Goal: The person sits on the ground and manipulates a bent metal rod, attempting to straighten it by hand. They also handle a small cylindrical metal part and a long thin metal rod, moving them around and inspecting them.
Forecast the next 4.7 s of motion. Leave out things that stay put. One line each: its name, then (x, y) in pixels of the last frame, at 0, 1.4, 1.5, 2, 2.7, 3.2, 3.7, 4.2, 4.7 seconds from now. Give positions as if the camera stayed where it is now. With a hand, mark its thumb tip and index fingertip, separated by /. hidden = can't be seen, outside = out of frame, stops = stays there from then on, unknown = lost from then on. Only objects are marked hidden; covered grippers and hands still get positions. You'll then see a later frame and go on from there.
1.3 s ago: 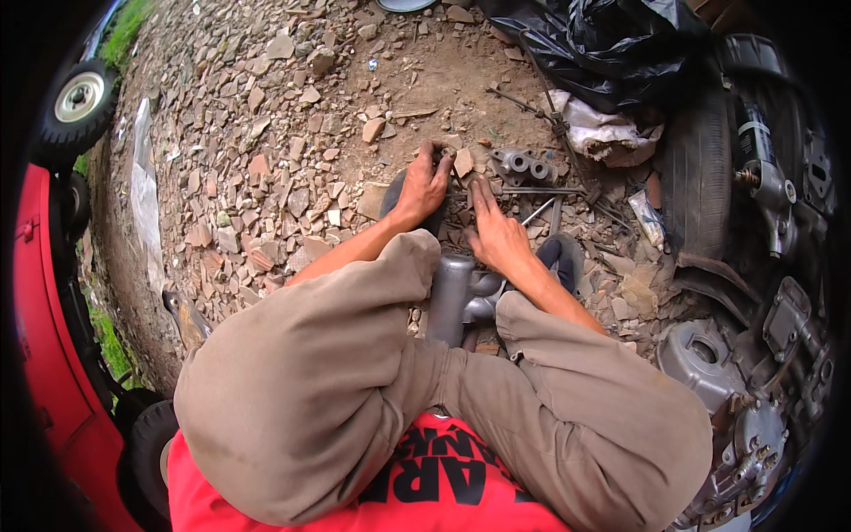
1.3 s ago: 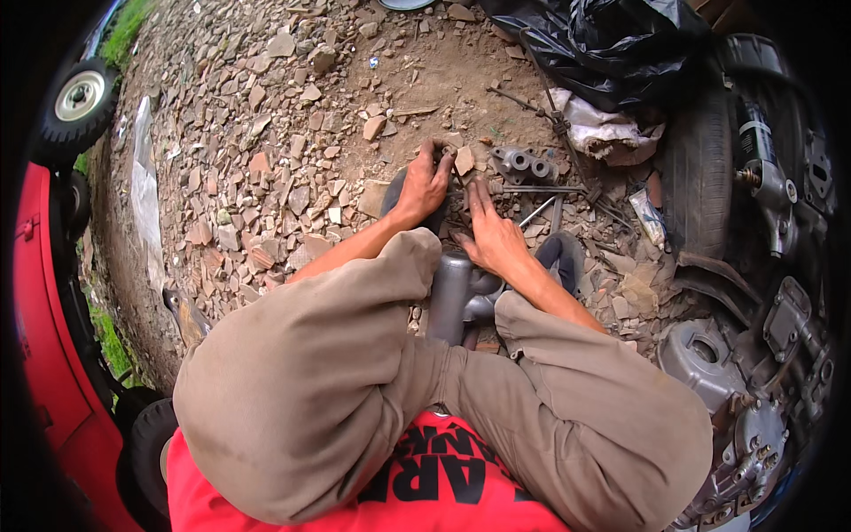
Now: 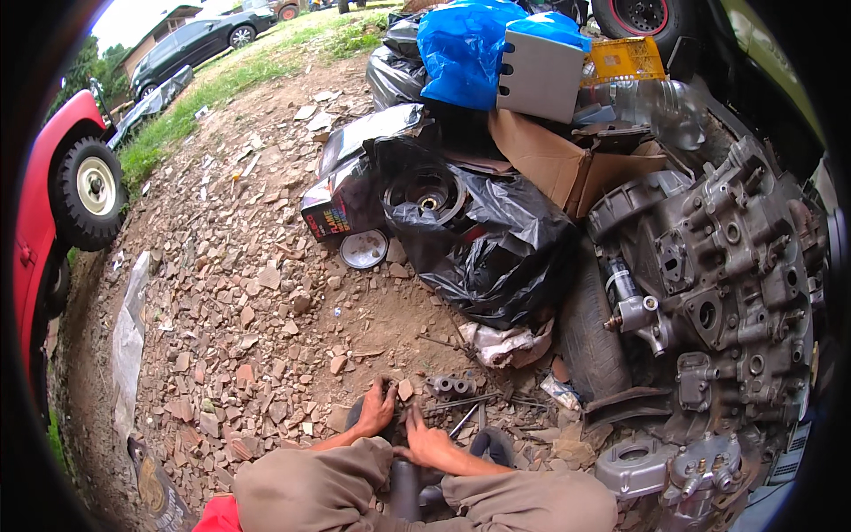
bent metal fuel line assembly: (463, 402) (471, 399) (469, 396) (423, 409) (486, 395) (484, 394) (484, 396) (482, 395) (455, 402)
small piece of brown sandpaper: hidden hidden hidden (447, 384) (415, 396) (416, 399) (440, 395) (464, 390) (488, 385)
right hand: (396, 447)/(414, 409) (413, 423)/(411, 408) (415, 411)/(414, 400) (439, 395)/(443, 387) (419, 408)/(416, 401) (416, 406)/(414, 397) (423, 409)/(418, 402) (430, 396)/(424, 390) (481, 391)/(488, 384)

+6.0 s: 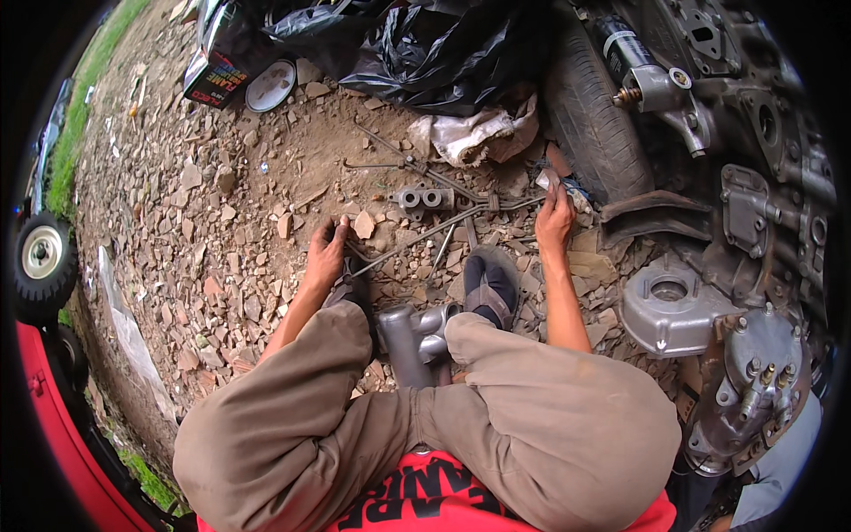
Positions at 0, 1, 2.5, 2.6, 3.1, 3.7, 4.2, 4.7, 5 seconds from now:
bent metal fuel line assembly: (465, 207) (414, 175) (393, 256) (399, 251) (413, 239) (415, 234) (376, 239) stops
small piece of brown sandpaper: (548, 181) (597, 181) (550, 166) (552, 166) (549, 159) (509, 174) (422, 240) (442, 241) (439, 245)
left hand: (345, 219)/(352, 231) (251, 228)/(278, 241) (160, 208)/(179, 182) (165, 200)/(188, 171) (169, 183)/(223, 128) (181, 171)/(228, 130) (182, 203)/(219, 162) (186, 205)/(218, 168) (188, 213)/(217, 177)
right hand: (551, 189)/(551, 182) (605, 201)/(588, 184) (561, 184)/(550, 154) (563, 183)/(552, 154) (559, 174)/(547, 146) (521, 178)/(508, 168) (424, 265)/(428, 225) (417, 287)/(443, 229) (417, 295)/(444, 230)

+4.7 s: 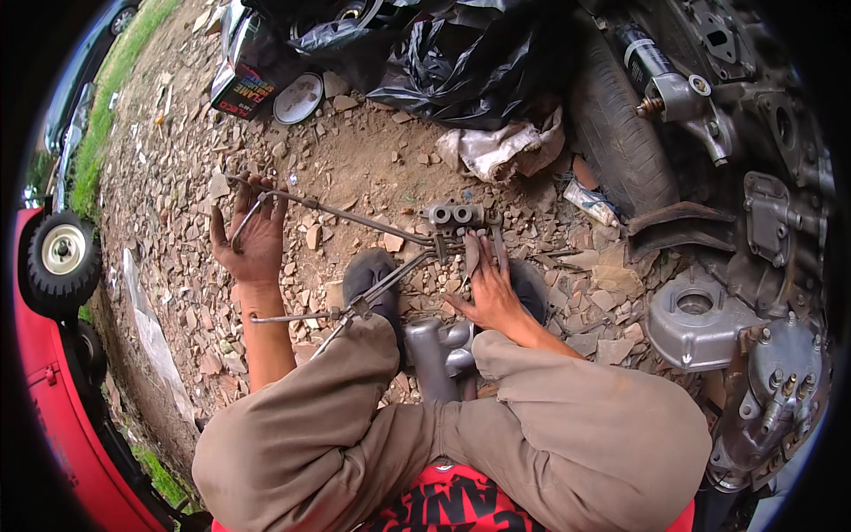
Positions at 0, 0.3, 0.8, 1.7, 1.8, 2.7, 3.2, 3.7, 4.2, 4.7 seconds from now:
bent metal fuel line assembly: (412, 246) (410, 246) (400, 245) (413, 253) (416, 249) (401, 230) (418, 219) (429, 212) (435, 222) (430, 219)
small piece of brown sandpaper: (471, 254) (468, 258) (448, 254) (463, 245) (466, 239) (439, 241) (436, 253) (437, 243) (440, 253) (440, 243)
left hand: (214, 211)/(247, 176) (216, 220)/(246, 186) (221, 234)/(245, 203) (211, 206)/(249, 161) (212, 204)/(253, 158) (237, 185)/(315, 130) (314, 162)/(359, 148) (382, 163)/(379, 140) (393, 173)/(404, 123) (386, 172)/(402, 127)
right hand: (445, 300)/(472, 242) (445, 308)/(473, 243) (439, 300)/(465, 235) (450, 281)/(459, 234) (453, 273)/(459, 230) (433, 281)/(428, 234) (432, 262)/(430, 250) (428, 246)/(426, 235) (439, 245)/(436, 252) (440, 244)/(435, 238)

